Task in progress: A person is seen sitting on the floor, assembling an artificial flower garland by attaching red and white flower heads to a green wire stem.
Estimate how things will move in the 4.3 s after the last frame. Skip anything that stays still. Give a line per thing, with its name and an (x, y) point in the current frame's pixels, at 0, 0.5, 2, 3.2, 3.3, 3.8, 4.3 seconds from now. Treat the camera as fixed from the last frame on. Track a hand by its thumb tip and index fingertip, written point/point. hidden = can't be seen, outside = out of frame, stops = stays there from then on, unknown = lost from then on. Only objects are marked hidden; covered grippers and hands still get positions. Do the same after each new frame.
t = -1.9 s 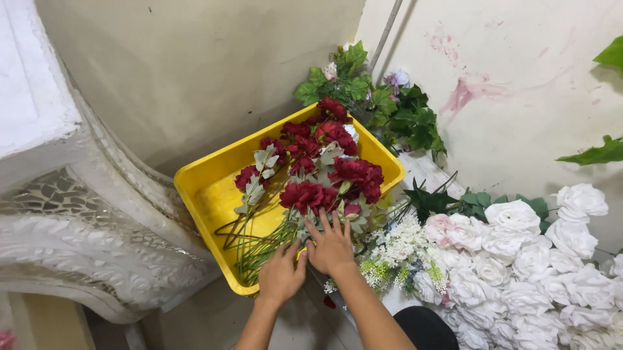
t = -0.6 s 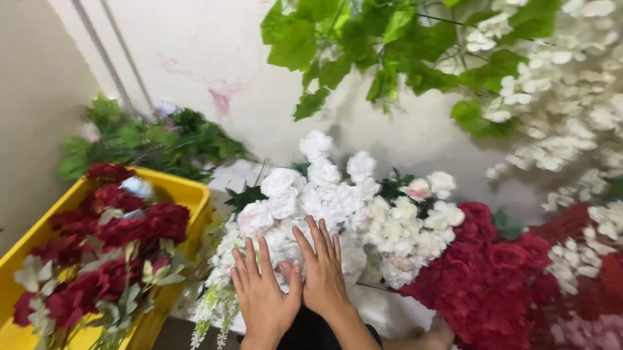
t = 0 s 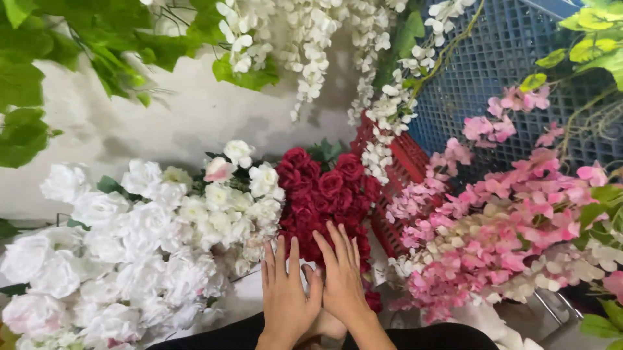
bunch of red flowers on thin wire stems: (326, 238) (326, 238) (370, 216) (350, 302) (351, 309) (356, 331) (360, 295)
left hand: (319, 275)/(295, 242) (381, 265)/(386, 243) (348, 226)/(350, 210) (362, 264)/(350, 252) (359, 271)/(348, 255) (357, 296)/(358, 284) (357, 246)/(362, 236)
right hand: (309, 268)/(314, 232) (383, 266)/(399, 234) (383, 235)/(388, 219) (362, 296)/(353, 276) (359, 304)/(354, 288) (372, 271)/(372, 262) (369, 290)/(382, 254)

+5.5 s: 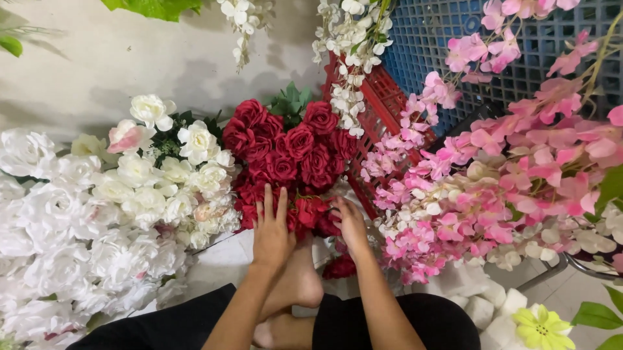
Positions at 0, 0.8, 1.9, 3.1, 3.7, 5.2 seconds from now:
dark red peony spray with long green stem: (339, 264) (341, 271) (323, 327) outside outside hidden
bunch of red flowers on thin wire stems: (297, 212) (294, 225) (294, 225) (294, 225) hidden hidden
left hand: (290, 231)/(284, 190) (330, 260)/(322, 232) (325, 332)/(326, 304) outside outside outside
right hand: (340, 198)/(337, 198) (335, 241)/(338, 230) (353, 262)/(340, 252) outside outside outside

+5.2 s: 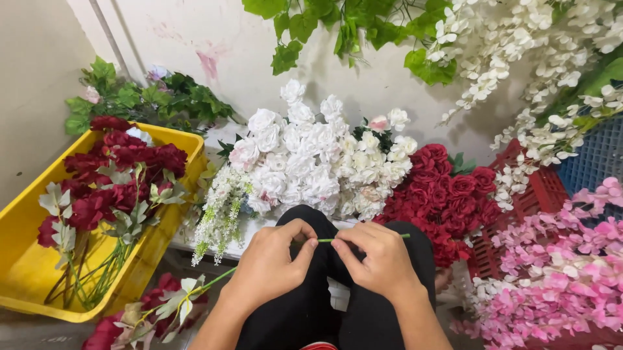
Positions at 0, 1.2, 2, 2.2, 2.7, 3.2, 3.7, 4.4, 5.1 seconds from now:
dark red peony spray with long green stem: (195, 295) (277, 303) (264, 291) (260, 292) (295, 307) (271, 300) (276, 294) (275, 292) (263, 287)
left hand: (308, 245)/(310, 245) (360, 237)/(361, 229) (343, 244)/(350, 235) (349, 251)/(355, 245) (368, 269)/(372, 271) (373, 268)/(357, 220) (369, 264)/(373, 251) (373, 268)/(368, 279) (362, 266)/(348, 278)
right hand: (338, 244)/(339, 241) (372, 236)/(367, 232) (378, 223)/(378, 199) (364, 229)/(365, 204) (363, 241)/(353, 233) (385, 230)/(369, 237) (396, 232)/(371, 250) (400, 239)/(378, 262) (370, 245)/(384, 266)

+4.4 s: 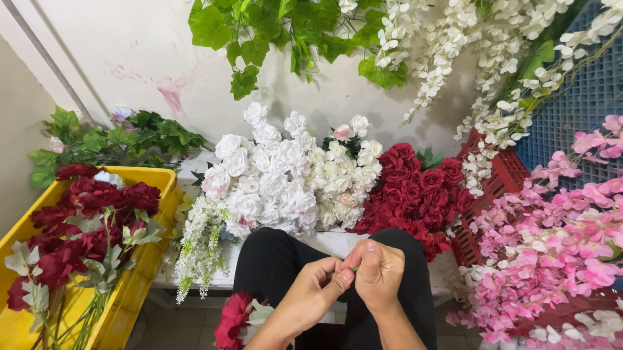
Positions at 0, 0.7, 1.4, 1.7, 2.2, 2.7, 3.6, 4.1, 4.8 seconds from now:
dark red peony spray with long green stem: (255, 317) (242, 315) (245, 319) (249, 316) (247, 316) (244, 309) (250, 315) (243, 325) (252, 309)
left hand: (351, 275)/(348, 287) (340, 275)/(327, 290) (340, 280)/(325, 303) (341, 282)/(328, 304) (341, 273)/(331, 294) (332, 259)/(324, 280) (333, 252)/(333, 248) (321, 258)/(339, 240) (319, 257)/(330, 253)
right hand: (368, 243)/(353, 269) (342, 253)/(359, 271) (342, 257)/(353, 278) (346, 258)/(355, 280) (345, 251)/(354, 272) (343, 248)/(335, 247) (357, 231)/(344, 230) (357, 233)/(344, 235) (377, 222)/(365, 222)

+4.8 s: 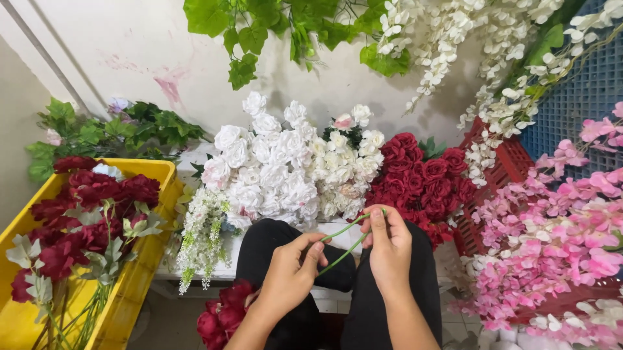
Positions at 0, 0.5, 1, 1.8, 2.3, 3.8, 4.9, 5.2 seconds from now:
dark red peony spray with long green stem: (251, 299) (255, 304) (252, 295) (275, 289) (254, 288) (262, 289) (306, 259) (332, 235)
left hand: (318, 248)/(329, 243) (318, 243)/(325, 244) (322, 233)/(318, 241) (329, 245)/(333, 252) (318, 240)/(325, 240) (320, 247)/(333, 231) (334, 255)/(336, 241) (340, 243)/(330, 217)
right hand: (377, 212)/(365, 212) (345, 226)/(339, 224) (341, 229)/(345, 219) (342, 231)/(349, 220) (349, 226)/(350, 213) (354, 227)/(342, 228) (373, 208)/(363, 194) (350, 222)/(344, 216)

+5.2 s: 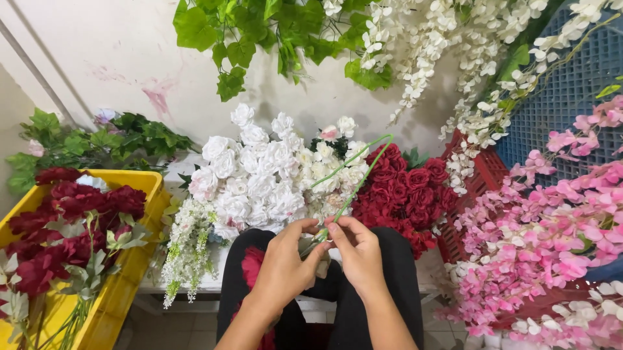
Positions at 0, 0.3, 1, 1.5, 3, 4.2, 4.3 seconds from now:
dark red peony spray with long green stem: (316, 241) (323, 239) (312, 218) (309, 214) (287, 202) (298, 200) (301, 198)
left hand: (324, 248)/(314, 223) (311, 252)/(305, 238) (298, 228)/(282, 208) (313, 241)/(305, 230) (286, 218)/(280, 199) (306, 232)/(293, 203) (300, 233)/(295, 203)
right hand: (333, 228)/(328, 223) (340, 223)/(336, 213) (308, 252)/(307, 242) (309, 252)/(315, 240) (311, 246)/(309, 232) (316, 242)/(315, 230) (317, 242)/(316, 230)

